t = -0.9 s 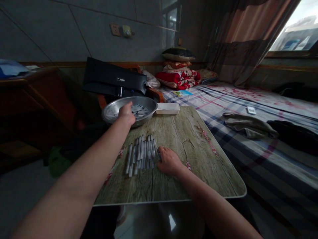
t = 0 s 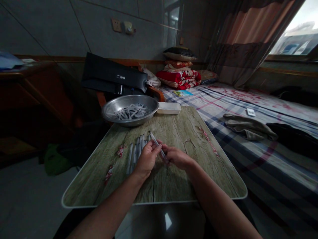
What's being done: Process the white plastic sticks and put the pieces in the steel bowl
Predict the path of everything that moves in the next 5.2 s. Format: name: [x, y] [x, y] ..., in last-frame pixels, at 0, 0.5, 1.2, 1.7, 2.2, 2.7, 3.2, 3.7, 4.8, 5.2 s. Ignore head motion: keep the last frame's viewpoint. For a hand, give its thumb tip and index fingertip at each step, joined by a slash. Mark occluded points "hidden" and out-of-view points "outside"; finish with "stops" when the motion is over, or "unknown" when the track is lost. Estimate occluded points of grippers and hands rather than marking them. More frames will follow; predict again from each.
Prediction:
white plastic pen: [158, 147] [154, 145] [151, 145] [151, 146] [151, 145] [151, 146] [152, 146] [151, 144] [157, 144] [150, 143]
left hand: [163, 145]/[160, 142] [155, 142]/[157, 145] [154, 143]/[155, 146] [155, 144]/[156, 147] [154, 143]/[155, 146] [154, 143]/[156, 147] [157, 145]/[156, 146] [154, 142]/[153, 144] [159, 150]/[160, 143] [152, 141]/[153, 142]
right hand: [165, 159]/[162, 158] [158, 151]/[157, 156] [157, 153]/[150, 147] [157, 152]/[151, 153] [157, 151]/[154, 158] [158, 152]/[157, 157] [156, 153]/[150, 152] [156, 152]/[152, 155] [168, 139]/[172, 147] [163, 145]/[165, 143]

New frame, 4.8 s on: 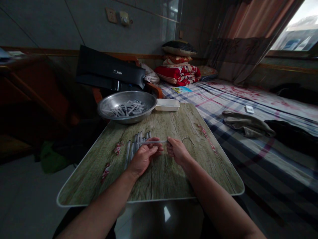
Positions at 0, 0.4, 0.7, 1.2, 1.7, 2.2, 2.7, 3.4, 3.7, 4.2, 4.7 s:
white plastic pen: [155, 142] [148, 141] [148, 142] [147, 142] [147, 142] [147, 142] [146, 143] [145, 146] [148, 152] [157, 163] [156, 159]
thin dark pen refill: hidden hidden hidden hidden hidden hidden hidden [159, 135] [167, 150] hidden hidden
left hand: [157, 148]/[158, 141] [149, 139]/[151, 140] [150, 139]/[151, 140] [150, 140]/[151, 140] [150, 140]/[151, 141] [147, 139]/[149, 140] [148, 140]/[151, 142] [151, 142]/[149, 140] [151, 143]/[152, 144] [160, 158]/[160, 153] [156, 156]/[158, 145]
right hand: [166, 136]/[170, 145] [161, 143]/[163, 141] [162, 140]/[166, 148] [162, 142]/[164, 144] [162, 141]/[163, 143] [161, 144]/[163, 145] [162, 143]/[163, 146] [167, 137]/[171, 143] [162, 145]/[162, 144] [157, 148]/[155, 150] [163, 143]/[157, 146]

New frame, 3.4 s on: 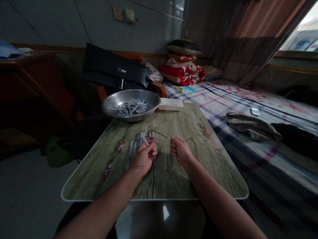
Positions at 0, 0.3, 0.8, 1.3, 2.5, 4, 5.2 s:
white plastic pen: [148, 145] [150, 151] [159, 162] [159, 159] hidden hidden hidden
thin dark pen refill: [162, 135] [170, 149] hidden hidden hidden hidden hidden
left hand: [154, 141]/[152, 139] [154, 142]/[155, 143] [162, 158]/[163, 152] [158, 155]/[161, 144] [131, 86]/[138, 90] [157, 149]/[159, 144] [159, 140]/[163, 148]
right hand: [170, 137]/[174, 142] [165, 145]/[165, 143] [160, 147]/[158, 149] [166, 143]/[161, 146] [162, 154]/[158, 154] [165, 143]/[165, 145] [161, 149]/[160, 152]

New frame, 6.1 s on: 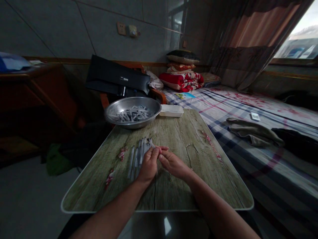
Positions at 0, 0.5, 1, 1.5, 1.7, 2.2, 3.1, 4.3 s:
white plastic pen: [155, 148] [155, 155] [157, 163] [157, 158] [154, 155] [152, 148] stops
left hand: [157, 147]/[161, 153] [156, 146]/[158, 150] [164, 155]/[165, 152] [160, 155]/[165, 153] [159, 157]/[163, 151] [157, 146]/[159, 147] stops
right hand: [158, 157]/[152, 156] [168, 149]/[168, 155] [170, 143]/[174, 155] [167, 146]/[171, 156] [166, 146]/[171, 156] [167, 146]/[171, 154] [167, 147]/[168, 152] [166, 149]/[166, 150]

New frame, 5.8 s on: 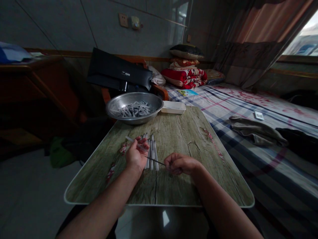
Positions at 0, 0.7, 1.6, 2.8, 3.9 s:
white plastic pen: [138, 144] [154, 158] [159, 157] hidden hidden
left hand: [140, 139]/[140, 138] [159, 143]/[158, 146] [160, 150]/[161, 147] unknown
right hand: [170, 169]/[170, 168] [168, 151]/[167, 149] [165, 157]/[157, 148] [168, 156]/[161, 155] [165, 157]/[163, 155]

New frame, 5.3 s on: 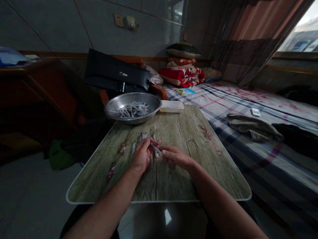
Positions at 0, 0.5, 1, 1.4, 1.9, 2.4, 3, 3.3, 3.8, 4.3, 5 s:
white plastic pen: [156, 148] [156, 161] [154, 150] [156, 145] [154, 145] [154, 144] [153, 144] [152, 144] [152, 144] [151, 143] [148, 143]
left hand: [151, 138]/[152, 141] [164, 152]/[167, 148] [161, 149]/[162, 144] [159, 143]/[160, 143] [157, 142]/[158, 142] [157, 142]/[157, 142] [156, 141]/[157, 142] [156, 141]/[157, 142] [155, 141]/[156, 142] [154, 140]/[155, 141] [148, 138]/[151, 141]
right hand: [161, 151]/[159, 155] [169, 139]/[168, 148] [168, 139]/[173, 150] [168, 139]/[172, 149] [169, 139]/[172, 149] [168, 141]/[171, 149] [166, 144]/[168, 145] [167, 142]/[170, 149] [166, 144]/[168, 146] [167, 144]/[169, 147] [165, 148]/[168, 148]

